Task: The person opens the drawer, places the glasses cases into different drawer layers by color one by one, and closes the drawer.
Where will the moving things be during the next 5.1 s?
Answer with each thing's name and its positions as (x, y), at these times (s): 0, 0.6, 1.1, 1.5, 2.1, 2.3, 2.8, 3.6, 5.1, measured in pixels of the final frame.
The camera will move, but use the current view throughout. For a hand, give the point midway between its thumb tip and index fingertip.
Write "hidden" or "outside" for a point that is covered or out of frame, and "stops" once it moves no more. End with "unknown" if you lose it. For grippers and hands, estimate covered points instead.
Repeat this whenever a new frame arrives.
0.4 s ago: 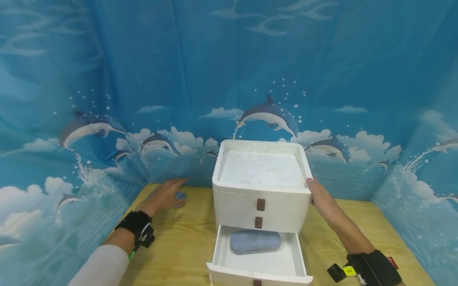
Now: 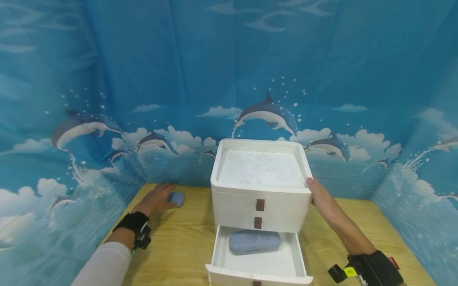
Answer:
blue-gray glasses case: (167, 199) (166, 198) (168, 207) (176, 211) (189, 220) (193, 225) (201, 234) (252, 252) (252, 260)
left hand: (176, 196) (171, 200) (173, 205) (181, 208) (194, 218) (197, 222) (208, 232) (254, 253) (254, 267)

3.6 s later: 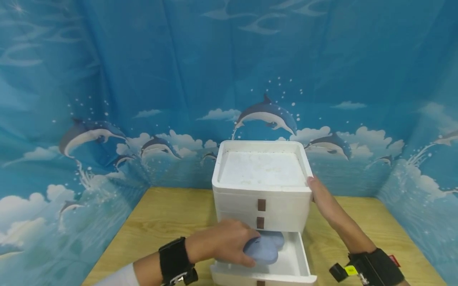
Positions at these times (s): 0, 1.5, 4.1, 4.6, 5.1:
blue-gray glasses case: (250, 250) (253, 260) (250, 260) stops
left hand: (256, 252) (257, 267) unknown

